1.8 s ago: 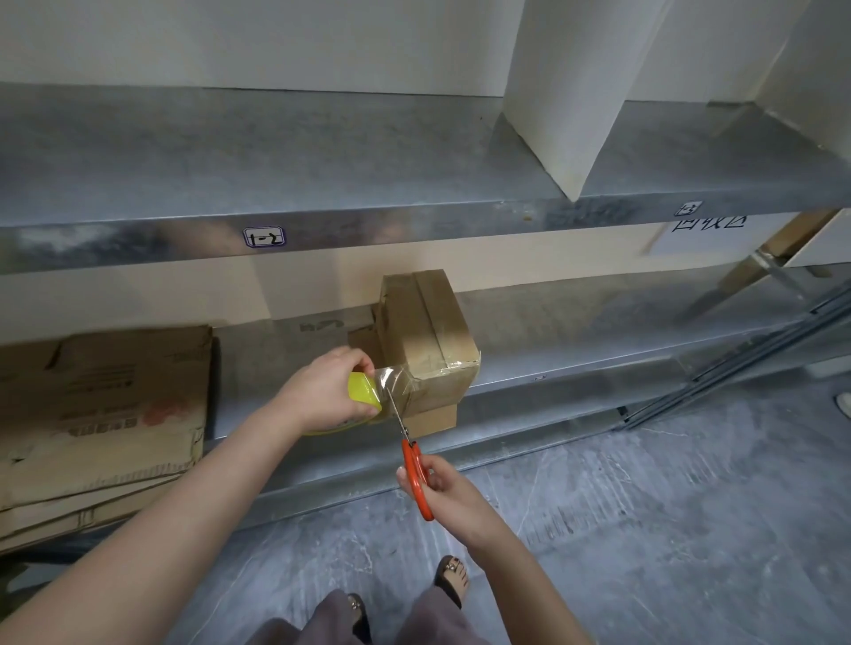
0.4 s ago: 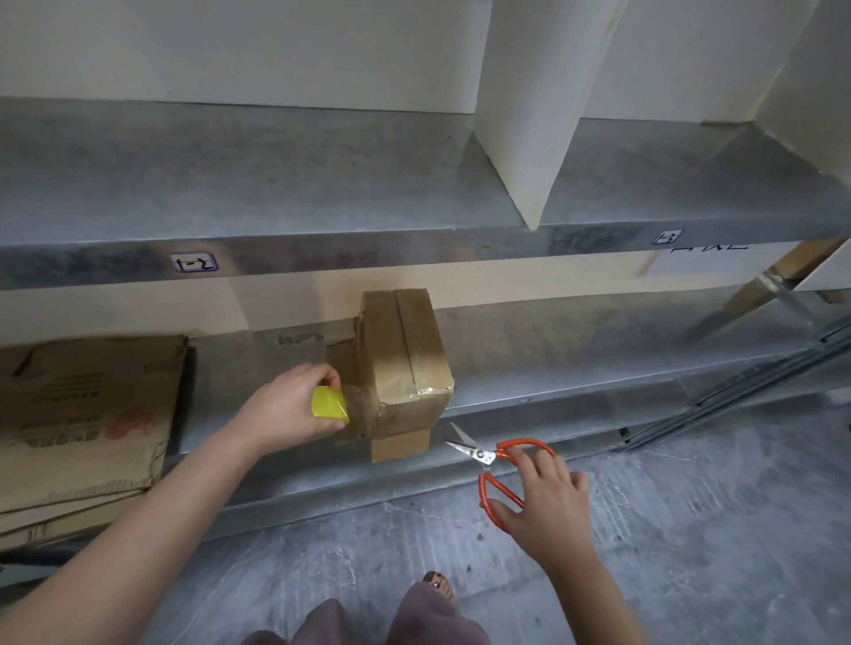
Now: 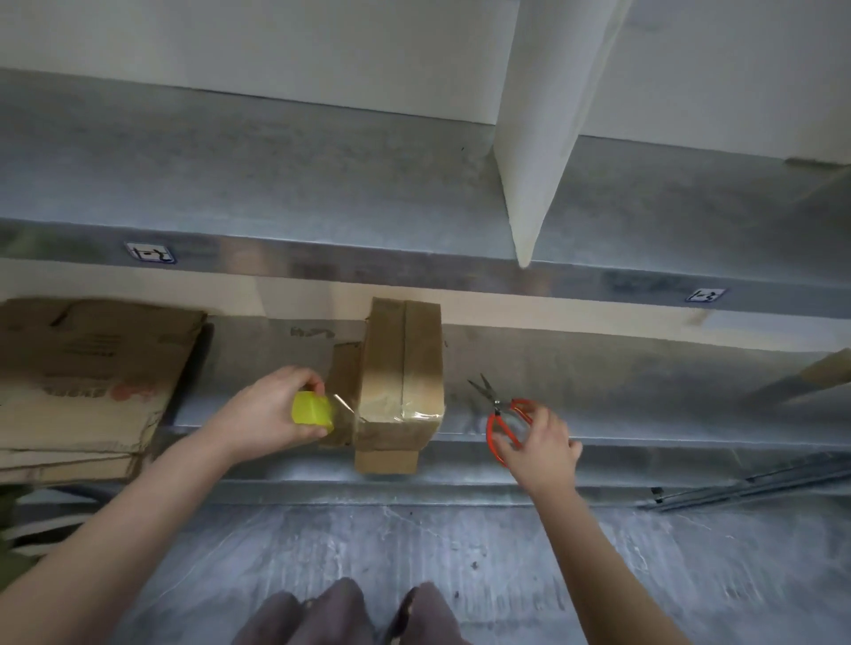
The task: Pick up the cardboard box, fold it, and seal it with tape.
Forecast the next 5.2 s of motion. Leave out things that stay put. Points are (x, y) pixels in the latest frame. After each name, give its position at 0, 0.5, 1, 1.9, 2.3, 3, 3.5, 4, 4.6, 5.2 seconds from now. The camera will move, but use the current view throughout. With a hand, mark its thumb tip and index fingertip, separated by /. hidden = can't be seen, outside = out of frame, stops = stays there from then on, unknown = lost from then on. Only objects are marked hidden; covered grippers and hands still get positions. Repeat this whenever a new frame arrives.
red-handled scissors: (501, 415) (481, 404) (490, 408) stops
yellow tape roll: (310, 410) (305, 420) (307, 409) (259, 403) (246, 414) (207, 435) (163, 392) (190, 382) (210, 382) (210, 384)
left hand: (326, 434)/(321, 397) (324, 442)/(317, 405) (323, 430)/(320, 393) (277, 425)/(273, 388) (264, 435)/(264, 399) (220, 481)/(239, 393) (205, 431)/(206, 362) (224, 423)/(225, 377) (236, 423)/(243, 378) (317, 457)/(335, 408)
right hand: (497, 429)/(522, 410) (477, 442)/(480, 408) (391, 448)/(399, 401) (371, 444)/(380, 403) (260, 424)/(281, 407) (264, 424)/(261, 430) (227, 439)/(219, 449) (278, 399)/(283, 399) (283, 404)/(298, 401) (341, 447)/(350, 409)

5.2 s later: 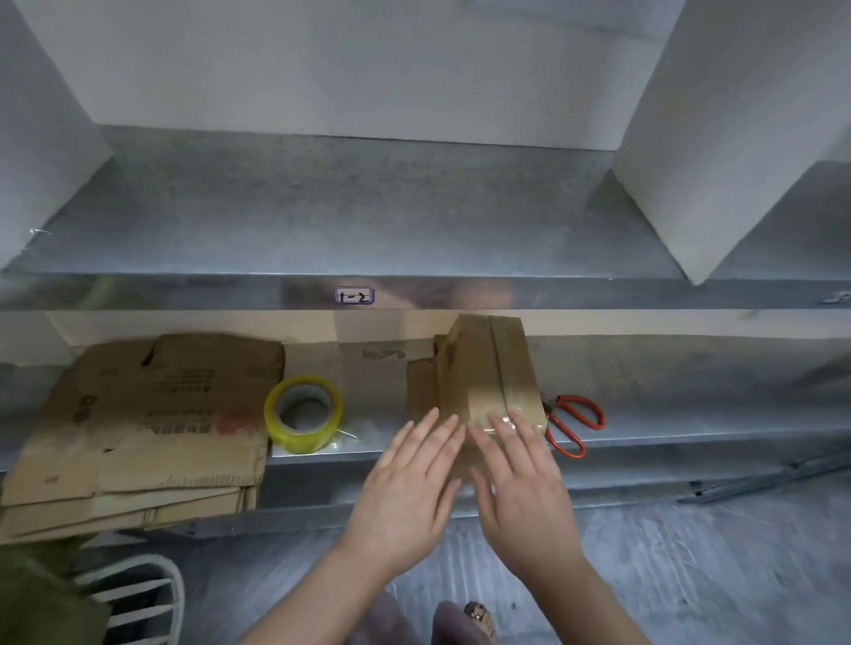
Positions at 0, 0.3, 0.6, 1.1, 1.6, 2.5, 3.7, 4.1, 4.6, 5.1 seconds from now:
small narrow cardboard box: (487, 383) (487, 383) (487, 383) (481, 394) (485, 393) (491, 393) (500, 420) (508, 383) (476, 386) (474, 383)
left hand: (459, 476)/(460, 428) (495, 469)/(479, 424) (489, 454)/(465, 407) (473, 442)/(470, 412) (462, 444)/(479, 410) (482, 436)/(482, 404) (481, 356)/(452, 346) (504, 426)/(477, 355) (480, 438)/(447, 388) (436, 432)/(416, 385)
right hand: (479, 465)/(475, 428) (541, 455)/(535, 418) (532, 452)/(530, 411) (519, 437)/(521, 413) (530, 437)/(528, 409) (520, 431)/(532, 407) (563, 388)/(550, 361) (557, 420)/(552, 359) (512, 450)/(531, 387) (482, 444)/(513, 394)

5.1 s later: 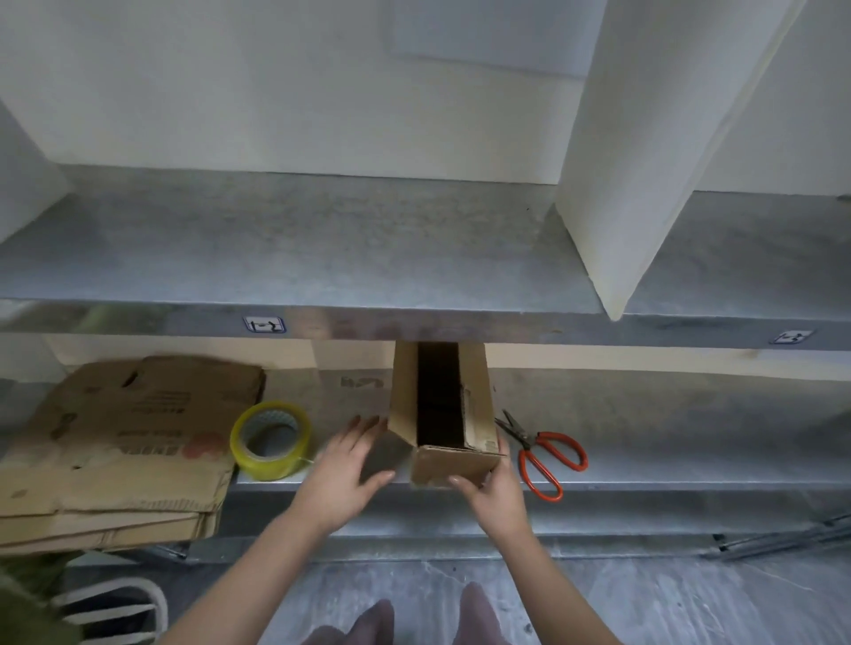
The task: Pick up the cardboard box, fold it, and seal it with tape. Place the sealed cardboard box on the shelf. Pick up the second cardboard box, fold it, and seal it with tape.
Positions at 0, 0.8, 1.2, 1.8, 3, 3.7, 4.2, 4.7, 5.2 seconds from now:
small narrow cardboard box: (445, 415) (627, 444) (777, 458) outside outside stops
left hand: (395, 465)/(381, 415) (535, 522)/(542, 465) (764, 544)/(762, 482) outside outside (818, 543)/(800, 477) (391, 551)/(380, 484) (94, 507)/(89, 456) (20, 484)/(42, 438)
right hand: (447, 480)/(485, 429) (665, 557)/(694, 514) outside outside outside outside/(831, 483) (431, 549)/(420, 484) (189, 488)/(193, 441) (145, 497)/(166, 454)

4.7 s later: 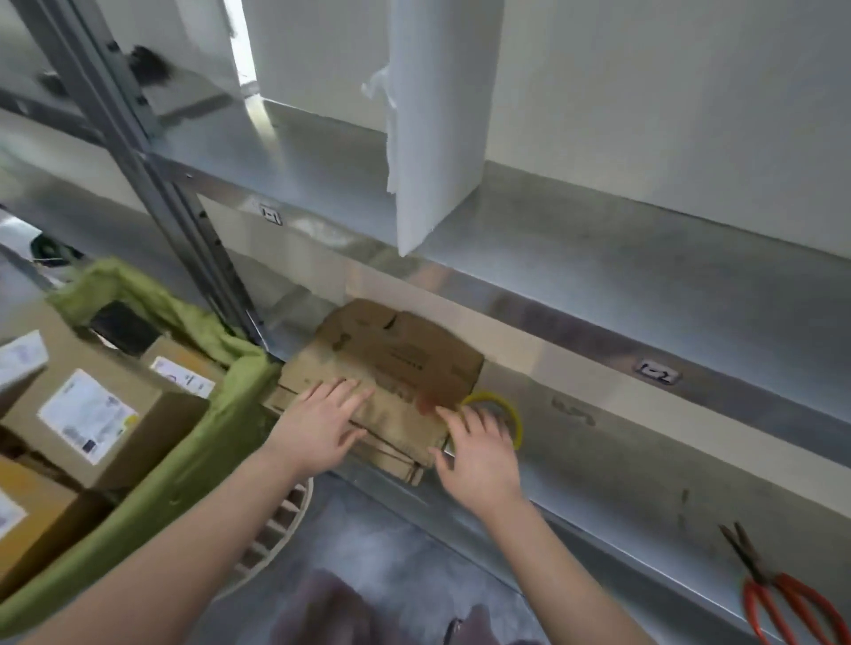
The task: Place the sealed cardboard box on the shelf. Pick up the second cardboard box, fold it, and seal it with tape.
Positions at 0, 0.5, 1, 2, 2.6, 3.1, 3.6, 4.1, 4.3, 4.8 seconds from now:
cardboard box with red logo: (386, 372) (386, 372) (388, 378) (487, 438) (649, 512) (693, 506) (684, 510) (700, 512) (678, 507) (709, 530)
left hand: (369, 425)/(371, 382) (316, 377)/(333, 348) (322, 378)/(325, 339) (416, 410)/(422, 361) (583, 517)/(580, 422) (612, 450)/(606, 422) (623, 454)/(600, 430) (706, 544)/(659, 429) (670, 534)/(667, 483) (689, 542)/(679, 489)
right hand: (433, 445)/(441, 405) (386, 429)/(407, 401) (398, 421)/(437, 407) (534, 496)/(592, 471) (778, 619)/(836, 594) (821, 610)/(841, 581) (821, 601)/(815, 557) (801, 592)/(841, 539) (778, 591)/(788, 526) (798, 580)/(825, 550)

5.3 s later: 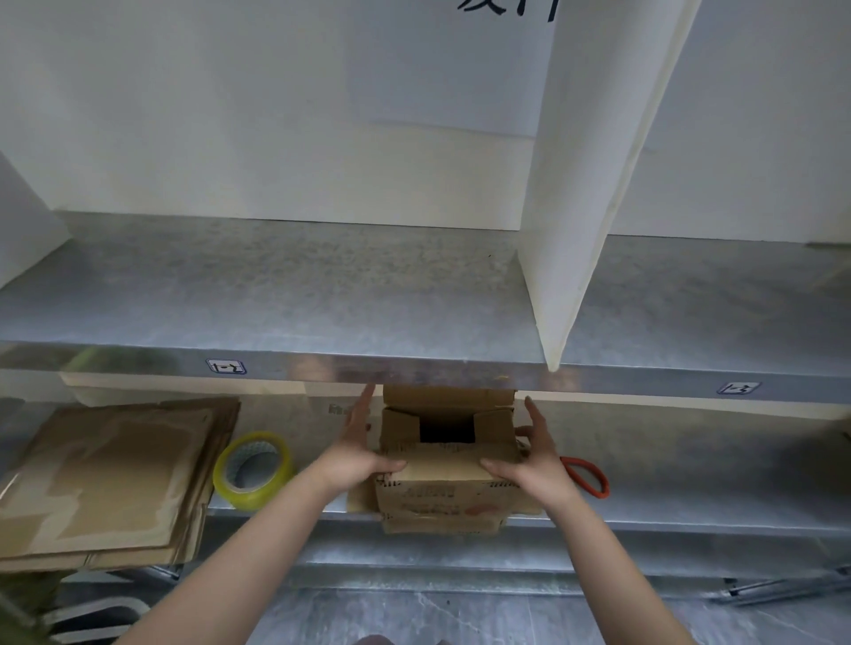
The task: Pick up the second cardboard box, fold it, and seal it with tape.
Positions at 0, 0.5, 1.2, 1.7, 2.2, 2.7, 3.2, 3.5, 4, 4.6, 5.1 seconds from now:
yellow tape roll: (254, 469) (254, 469) (254, 469) (254, 469) (249, 470) (226, 470) (320, 462) (383, 444) (394, 431) (408, 408) (433, 427)
left hand: (409, 463)/(377, 383) (405, 459)/(404, 422) (296, 497)/(295, 464) (246, 515)/(258, 475) (244, 500)/(263, 471) (214, 498)/(237, 462) (319, 489)/(335, 435) (397, 477)/(397, 415) (406, 458)/(398, 411) (431, 425)/(413, 398) (451, 443)/(456, 399)
right hand: (479, 460)/(520, 399) (489, 455)/(491, 434) (349, 493)/(340, 456) (304, 491)/(314, 459) (304, 492)/(312, 493) (290, 493)/(295, 494) (404, 468)/(405, 465) (474, 434)/(475, 442) (503, 425)/(502, 431) (512, 425)/(512, 433) (531, 439)/(532, 449)

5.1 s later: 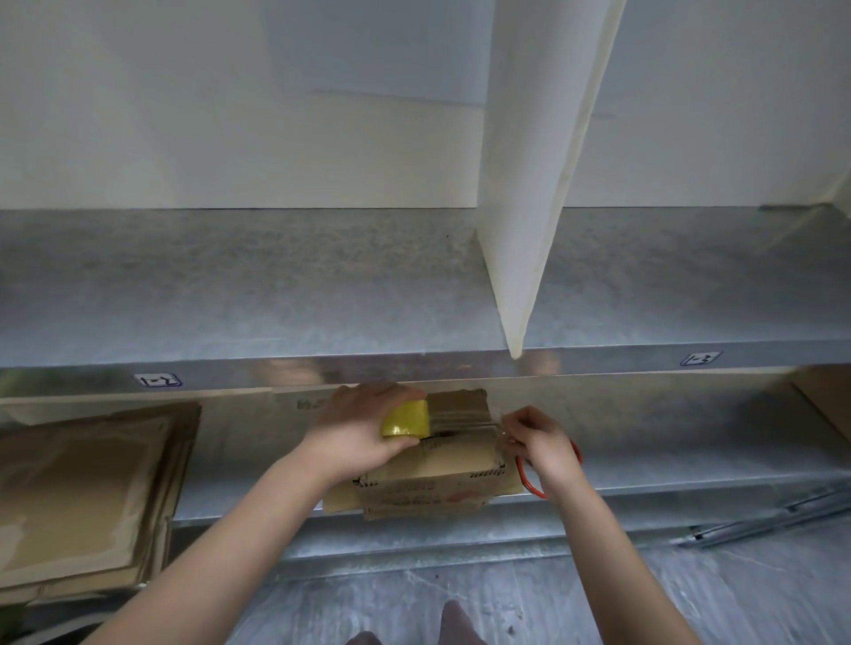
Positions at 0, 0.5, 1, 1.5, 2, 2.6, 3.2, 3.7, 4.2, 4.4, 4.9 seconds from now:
yellow tape roll: (403, 418) (436, 418) (441, 416) (435, 420) (414, 423) (386, 423) (324, 434) (284, 433) (298, 461) (315, 451) (296, 465)
left hand: (421, 433)/(424, 387) (447, 439)/(436, 397) (450, 440)/(436, 399) (447, 443)/(434, 402) (417, 455)/(403, 401) (392, 445)/(384, 389) (344, 454)/(331, 406) (313, 451)/(305, 407) (324, 464)/(314, 430) (337, 459)/(329, 429) (317, 471)/(314, 429)
right hand: (503, 420)/(505, 429) (502, 429)/(498, 435) (493, 462)/(484, 421) (467, 454)/(481, 407) (461, 465)/(466, 387) (460, 461)/(462, 394) (459, 459)/(458, 391) (457, 460)/(458, 392) (451, 460)/(455, 391) (450, 458)/(458, 386) (455, 455)/(471, 397)

